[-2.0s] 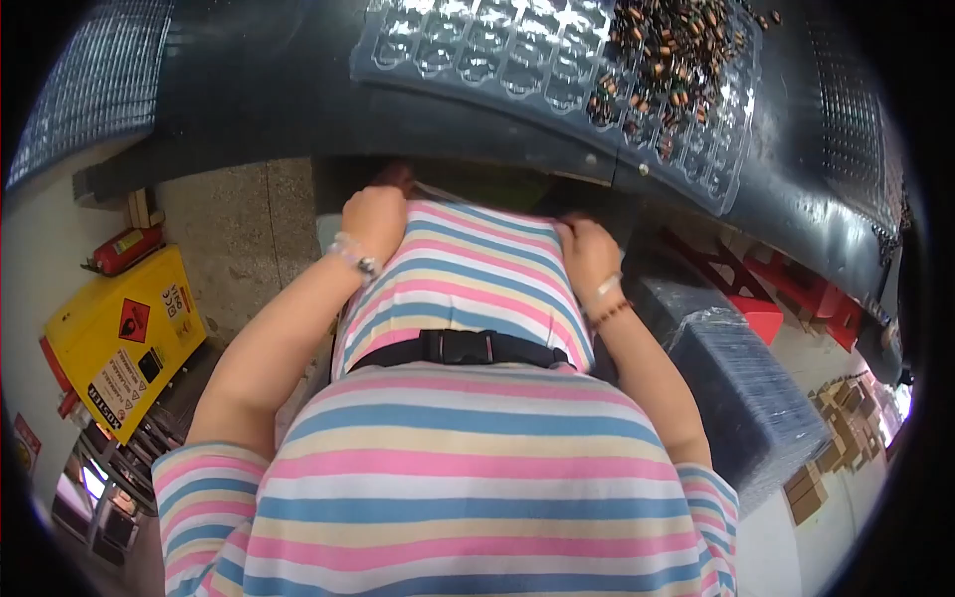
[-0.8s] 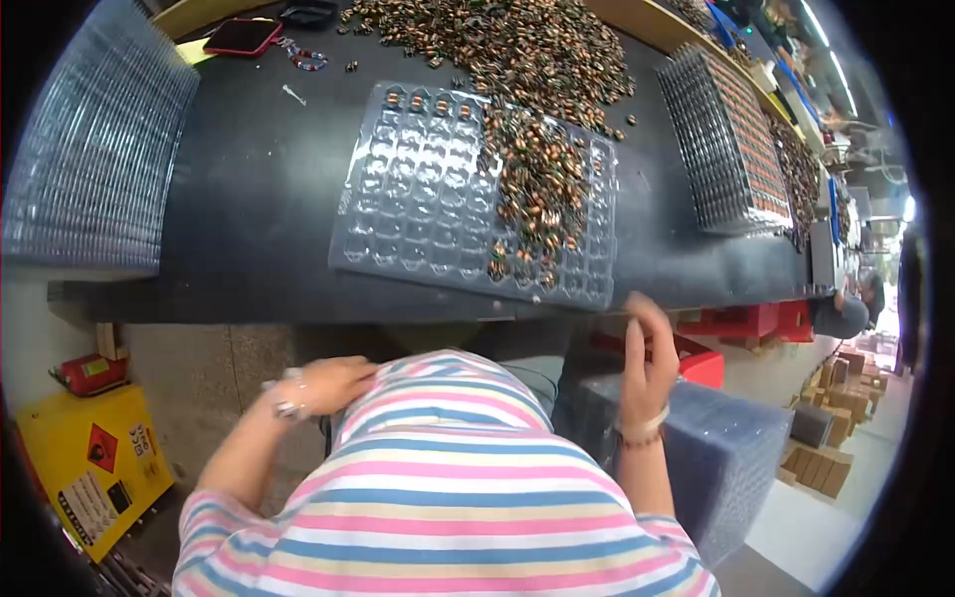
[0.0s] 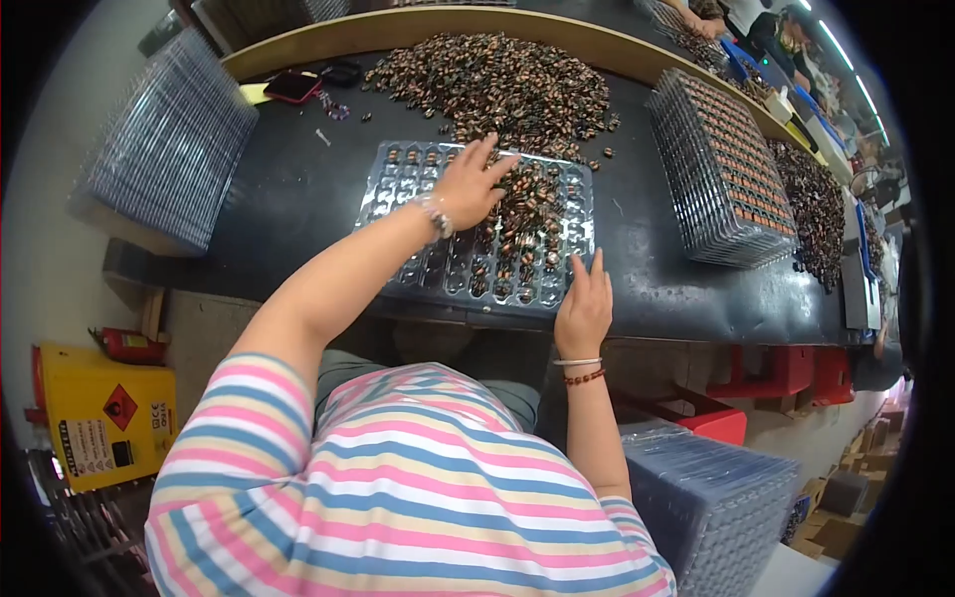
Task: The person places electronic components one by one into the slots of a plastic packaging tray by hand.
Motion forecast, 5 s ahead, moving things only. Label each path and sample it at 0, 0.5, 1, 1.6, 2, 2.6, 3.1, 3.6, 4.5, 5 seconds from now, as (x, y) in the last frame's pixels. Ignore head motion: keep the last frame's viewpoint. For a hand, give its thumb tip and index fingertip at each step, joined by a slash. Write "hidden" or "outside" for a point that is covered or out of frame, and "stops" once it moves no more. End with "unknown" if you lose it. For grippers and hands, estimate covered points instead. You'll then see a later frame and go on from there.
left hand: (502, 190)/(512, 156) (515, 209)/(517, 194) (430, 236)/(441, 218) (406, 178)/(410, 170) (402, 173)/(404, 167) (397, 147)/(400, 133) (424, 174)/(424, 168) (418, 187)/(421, 183) (413, 184)/(422, 172) (463, 179)/(473, 167)
right hand: (576, 282)/(578, 255) (586, 297)/(582, 275) (488, 213)/(484, 186) (490, 196)/(486, 183) (497, 198)/(493, 183) (514, 200)/(516, 183) (453, 171)/(458, 164) (447, 186)/(448, 177) (428, 272)/(425, 255) (432, 262)/(431, 246)

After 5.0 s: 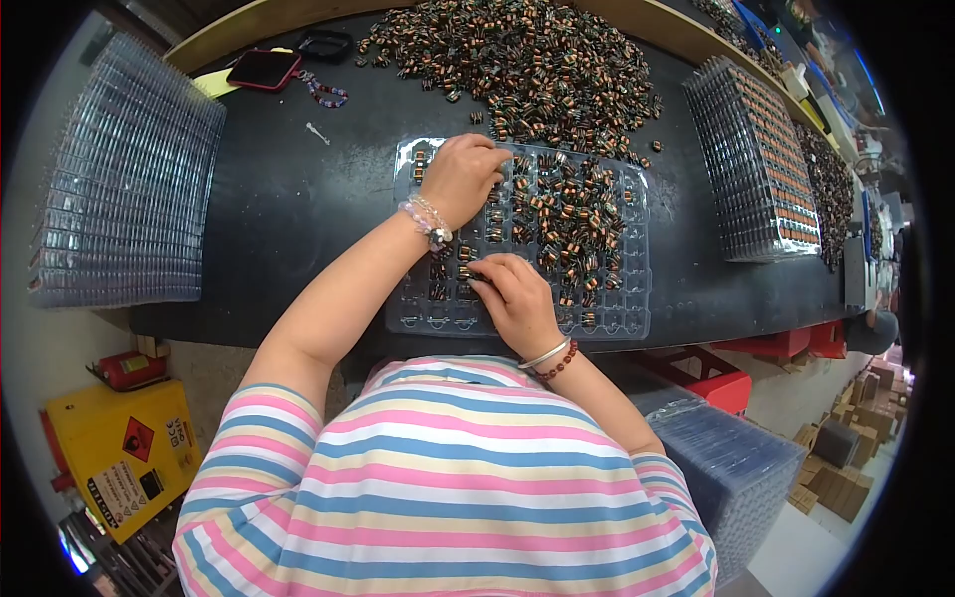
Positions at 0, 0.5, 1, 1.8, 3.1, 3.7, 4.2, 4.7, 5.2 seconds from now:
small copper coil component: hidden (495, 267) (489, 203) hidden hidden hidden hidden hidden hidden
left hand: (494, 174)/(505, 160) (439, 261)/(442, 243) (424, 194)/(423, 184) (438, 266)/(442, 246) (470, 186)/(466, 174) (446, 197)/(452, 182) (493, 202)/(495, 196) (485, 224)/(490, 208) (483, 219)/(492, 203)
right hand: (477, 285)/(475, 269) (502, 262)/(496, 247) (488, 208)/(489, 196) (485, 256)/(478, 235) (524, 193)/(525, 174) (523, 194)/(520, 180) (547, 201)/(546, 183) (554, 197)/(551, 184) (558, 198)/(556, 184)

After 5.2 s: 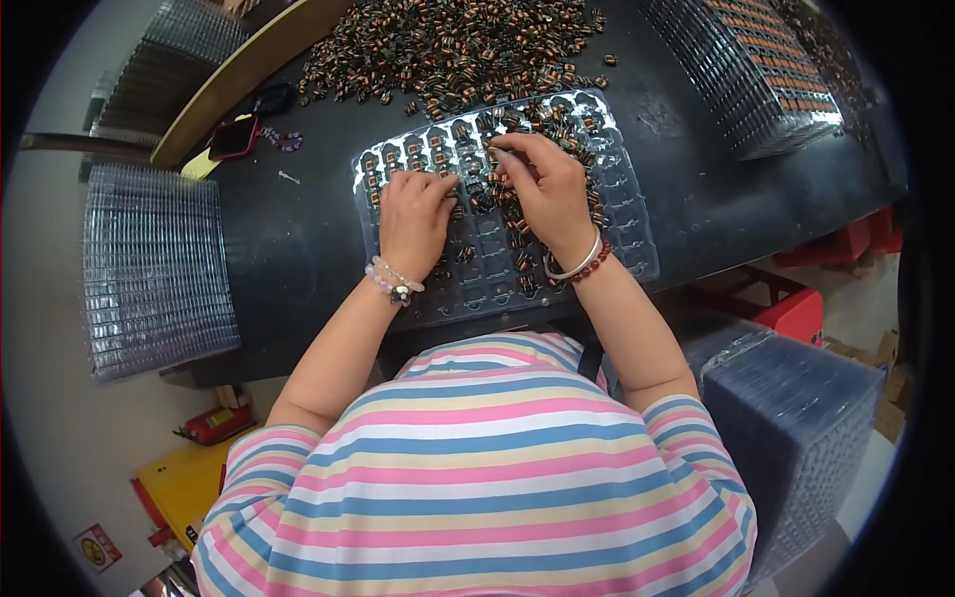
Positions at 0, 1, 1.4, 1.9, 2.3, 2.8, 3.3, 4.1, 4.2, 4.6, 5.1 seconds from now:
small copper coil component: (494, 151) (500, 150) (499, 149) (496, 152) (499, 143) (501, 160) (452, 188) hidden hidden hidden hidden
left hand: (451, 200)/(454, 182) (450, 199)/(452, 185) (443, 192)/(442, 181) (447, 196)/(445, 187) (458, 229)/(458, 215) (462, 212)/(467, 202) (393, 192)/(398, 181) (389, 188)/(385, 173) (385, 186)/(384, 168) (393, 210)/(385, 206) (395, 212)/(388, 209)
right hand: (505, 154)/(498, 141) (505, 156)/(501, 142) (507, 156)/(501, 141) (503, 161)/(498, 145) (510, 151)/(501, 135) (509, 166)/(507, 153) (460, 187)/(460, 178) (477, 136)/(473, 128) (483, 137)/(478, 129) (452, 162)/(443, 150) (420, 197)/(418, 191)

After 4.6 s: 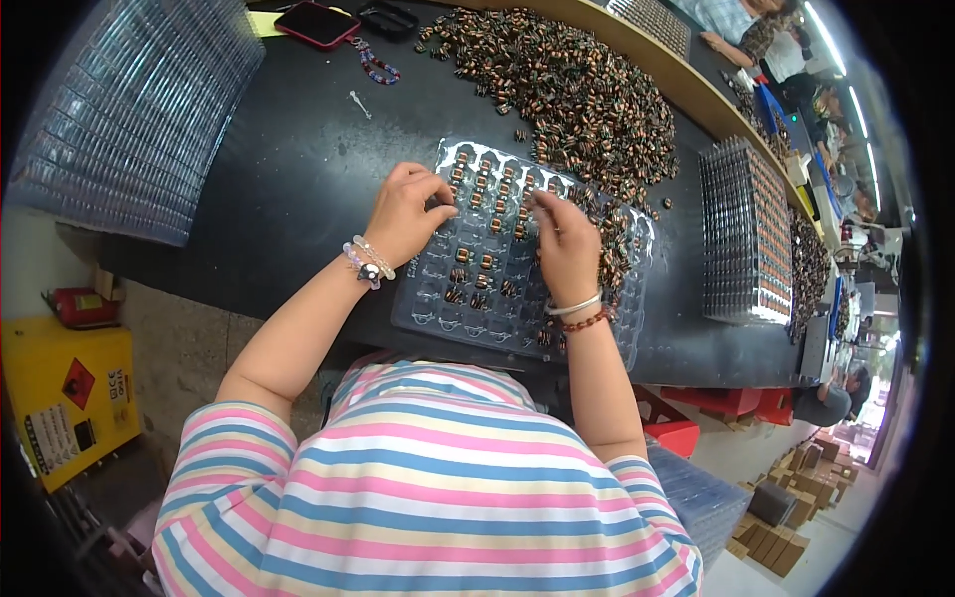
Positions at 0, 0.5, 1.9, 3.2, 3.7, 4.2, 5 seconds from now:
small copper coil component: hidden hidden (420, 217) (442, 222) (444, 231) stops
left hand: (449, 210)/(443, 202) (450, 213)/(447, 207) (413, 194)/(428, 209) (437, 232)/(440, 224) (450, 297)/(457, 285) (464, 244)/(472, 238) (469, 286)/(478, 277)
right hand: (536, 210)/(535, 195) (485, 216)/(485, 210) (498, 241)/(503, 239) (515, 264)/(516, 253) (512, 300)/(510, 286) (510, 297)/(507, 284) (519, 246)/(525, 242)

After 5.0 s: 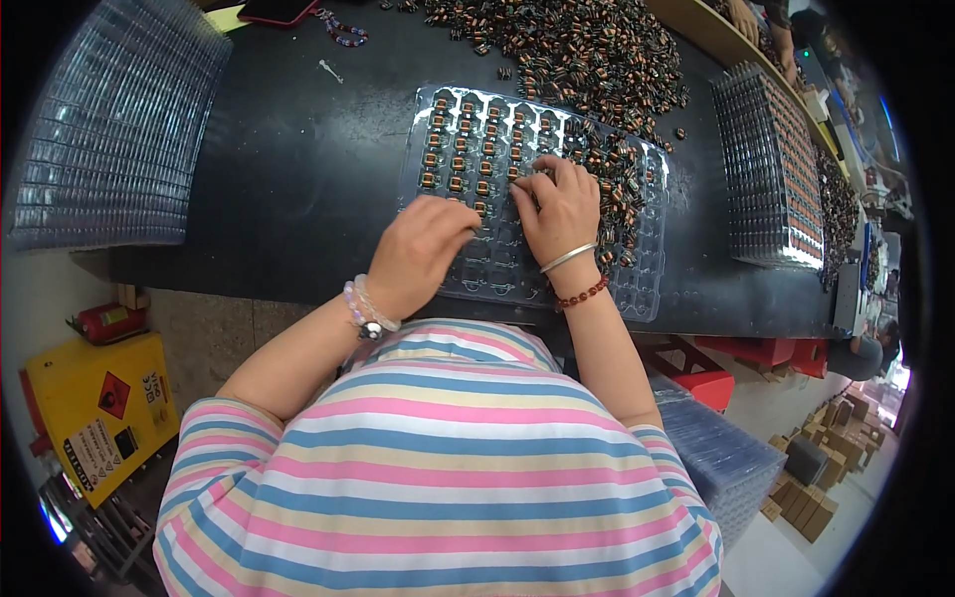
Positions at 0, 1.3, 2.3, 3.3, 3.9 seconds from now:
left hand: (464, 236)/(472, 224) (427, 209)/(431, 196) (424, 212)/(430, 201) (529, 184)/(534, 175) (492, 195)/(496, 181)
right hand: (518, 188)/(525, 183) (544, 196)/(547, 178) (579, 225)/(576, 206) (567, 241)/(564, 227) (550, 225)/(550, 215)

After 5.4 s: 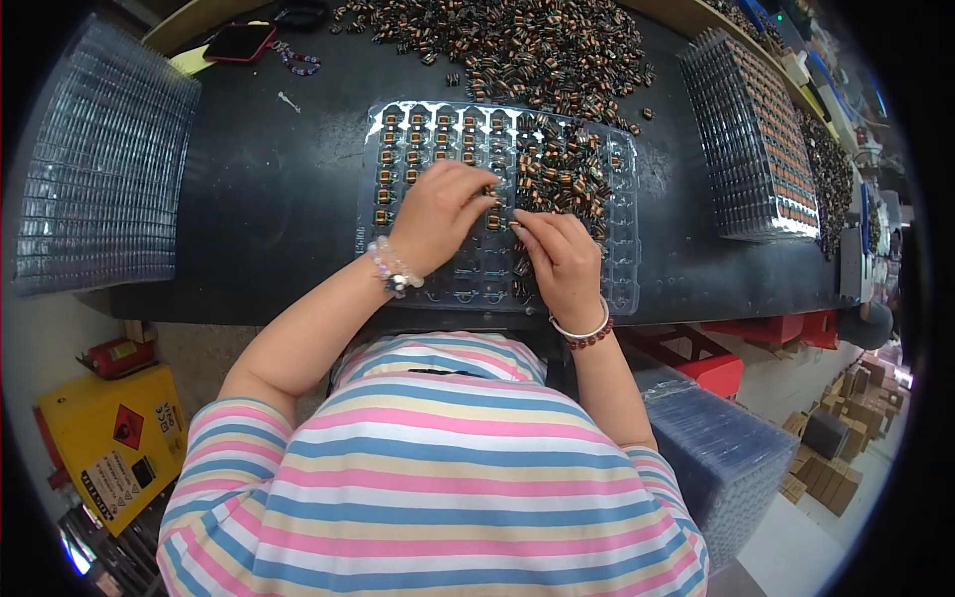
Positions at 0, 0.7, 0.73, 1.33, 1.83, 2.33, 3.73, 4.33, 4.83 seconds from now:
left hand: (486, 200)/(493, 181) (467, 227)/(465, 218) (468, 226)/(467, 218) (496, 164)/(497, 153) (502, 169)/(511, 158) (495, 144)/(503, 129) (505, 161)/(498, 155) (500, 150)/(504, 140) (495, 149)/(502, 145)
right hand: (523, 232)/(521, 215) (507, 189)/(506, 178) (510, 192)/(508, 180) (503, 208)/(504, 192) (513, 205)/(515, 189) (506, 205)/(504, 191) (538, 166)/(534, 145) (535, 163)/(529, 146) (580, 151)/(574, 133)

